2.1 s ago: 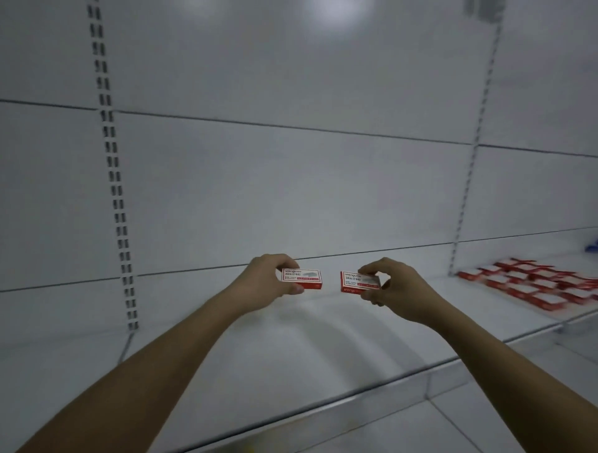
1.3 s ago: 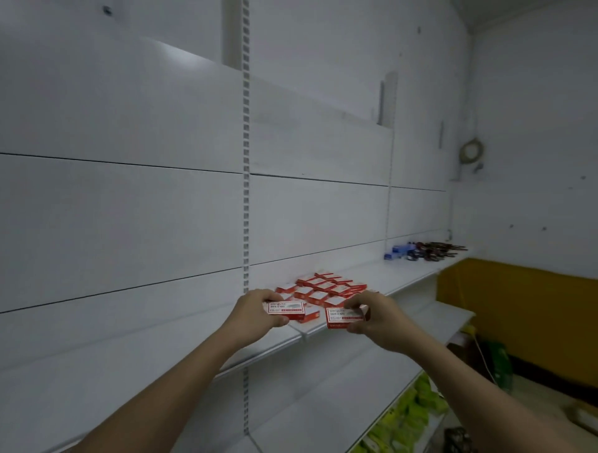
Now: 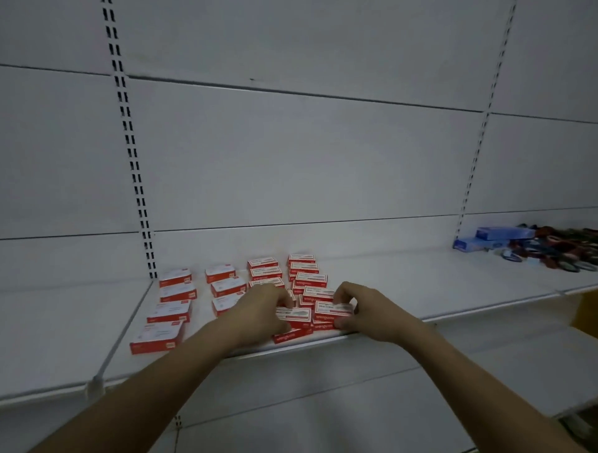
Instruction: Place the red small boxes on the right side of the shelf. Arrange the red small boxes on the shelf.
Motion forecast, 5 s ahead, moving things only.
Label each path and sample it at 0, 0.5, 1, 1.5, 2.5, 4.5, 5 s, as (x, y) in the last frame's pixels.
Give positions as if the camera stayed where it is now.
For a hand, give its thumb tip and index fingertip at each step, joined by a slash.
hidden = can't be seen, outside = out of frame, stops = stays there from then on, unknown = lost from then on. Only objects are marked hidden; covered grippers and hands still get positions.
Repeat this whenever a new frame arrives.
red and white paper clip box: (175, 277) (175, 277) (175, 277) (185, 275) (185, 270) stops
red and white paper clip box: (178, 292) (178, 292) (178, 292) (178, 292) (180, 288) (183, 279) (183, 279)
red and white paper clip box: (228, 287) (228, 287) (228, 287) (228, 287) (225, 287) (213, 279) (213, 279)
red and white paper clip box: (169, 313) (169, 313) (169, 313) (169, 313) (169, 313) (174, 294) (178, 291)
red and white paper clip box: (227, 304) (227, 304) (227, 304) (227, 304) (227, 304) (206, 289) (207, 288)
left hand: (294, 322)/(297, 303) (282, 291)/(281, 272) (157, 272)/(161, 262) (176, 278)/(184, 272) (180, 290)/(187, 282) (177, 296)/(178, 284) (167, 301)/(166, 290)
right hand: (332, 321)/(336, 306) (332, 274)/(336, 274) (221, 256)/(218, 250) (213, 274)/(206, 267) (226, 285)/(217, 276) (205, 294)/(198, 282) (210, 299)/(208, 288)

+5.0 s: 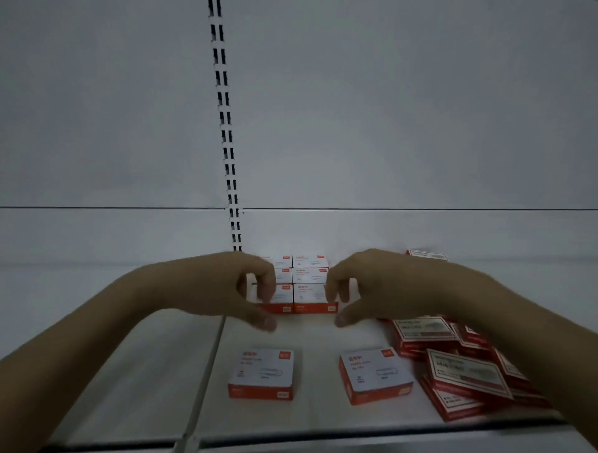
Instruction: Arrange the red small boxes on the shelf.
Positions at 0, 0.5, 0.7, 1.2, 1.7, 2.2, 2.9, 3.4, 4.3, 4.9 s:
red and white paper clip box: (262, 374) (268, 348) (271, 337) (272, 322) stops
red and white paper clip box: (376, 375) (346, 346) (335, 335) (322, 321) stops
stack of two red staple boxes: (375, 261) (375, 261) (375, 261) (375, 261) (375, 261) (375, 261) (375, 261) (387, 258) (431, 264) (431, 264)
stack of two red staple boxes: hidden hidden hidden (388, 277) (388, 277) (388, 277) (388, 277) (388, 277) (394, 280) (402, 279)
left hand: (275, 326)/(268, 301) (267, 366)/(269, 332) (268, 347)/(270, 320) (267, 263)/(266, 262) (272, 256)/(291, 267) (269, 237)/(292, 263) (318, 233)/(318, 220) (368, 259)/(363, 256) (383, 276)/(387, 269) (384, 287)/(379, 264)
right hand: (331, 324)/(324, 304) (337, 352)/(316, 324) (342, 348)/(321, 312) (312, 282)/(327, 260) (305, 268)/(319, 268) (304, 250)/(308, 267) (392, 227)/(381, 228) (443, 258)/(447, 259) (468, 294)/(442, 271) (464, 291)/(450, 265)

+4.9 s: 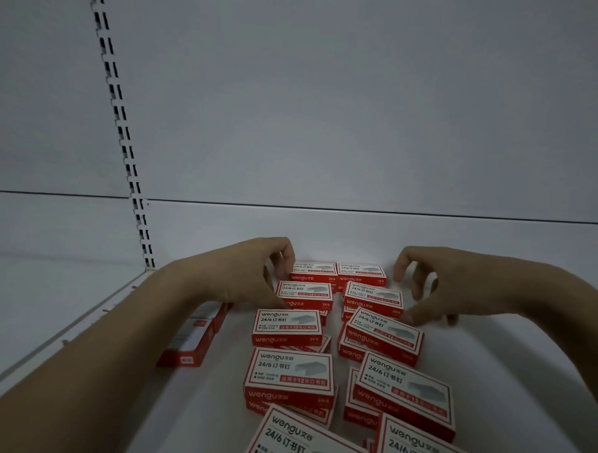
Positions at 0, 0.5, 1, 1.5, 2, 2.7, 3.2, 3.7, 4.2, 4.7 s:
red staple box: (301, 436) (301, 436) (301, 436) (301, 436) (301, 436) (301, 436) (301, 436) (301, 436) (301, 436) (316, 452)
red staple box: (416, 439) (416, 439) (416, 439) (416, 439) (416, 439) (416, 439) (416, 439) (416, 439) (416, 439) (454, 442)
stack of two red staple boxes: (305, 295) (314, 287) stops
stack of two red staple boxes: (373, 298) (367, 291) (366, 286) stops
stack of two red staple boxes: (288, 329) (288, 329) (304, 326) (313, 321) (316, 320) (316, 309) (315, 301) stops
stack of two red staple boxes: (382, 336) (382, 336) (377, 334) (375, 328) (376, 323) (379, 313) stops
stack of two red staple boxes: (291, 380) (291, 380) (291, 380) (291, 380) (291, 380) (291, 380) (294, 374) (304, 353) (311, 343) (311, 318)
stack of two red staple boxes: (402, 394) (402, 394) (402, 394) (402, 394) (402, 394) (402, 394) (401, 385) (388, 354) (383, 341) (377, 320)
left hand: (292, 306)/(289, 275) (313, 293)/(288, 269) (302, 334)/(298, 307) (311, 343)/(320, 295) (319, 342)/(321, 297) (329, 295)/(295, 269) (296, 416)/(295, 356) (307, 372)/(290, 331) (312, 364)/(290, 331) (298, 438)/(293, 384)
right hand: (400, 322)/(389, 284) (373, 304)/(382, 275) (390, 353)/(364, 314) (378, 355)/(358, 309) (379, 346)/(377, 304) (374, 284)/(387, 270) (367, 404)/(357, 363) (382, 376)/(377, 324) (406, 366)/(402, 333) outside/(437, 395)

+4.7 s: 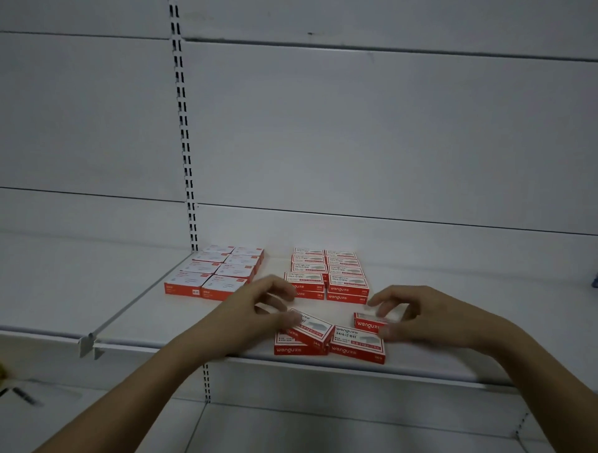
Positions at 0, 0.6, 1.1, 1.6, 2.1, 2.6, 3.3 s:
red staple box: (308, 329) (304, 322) (305, 293) stops
red staple box: (372, 323) (366, 331) (353, 295) stops
red staple box: (295, 346) (305, 338) (306, 308) stops
red staple box: (357, 344) (352, 344) (349, 310) (350, 312) stops
left hand: (301, 312)/(298, 294) (299, 335)/(299, 308) (311, 287)/(284, 255) (294, 246)/(303, 261) (301, 235)/(309, 259) (302, 227)/(311, 253) (301, 221)/(306, 233)
right hand: (373, 323)/(367, 304) (359, 351)/(357, 320) (345, 301)/(355, 276) (360, 258)/(359, 265) (354, 248)/(336, 265) (351, 238)/(340, 255) (367, 238)/(363, 246)

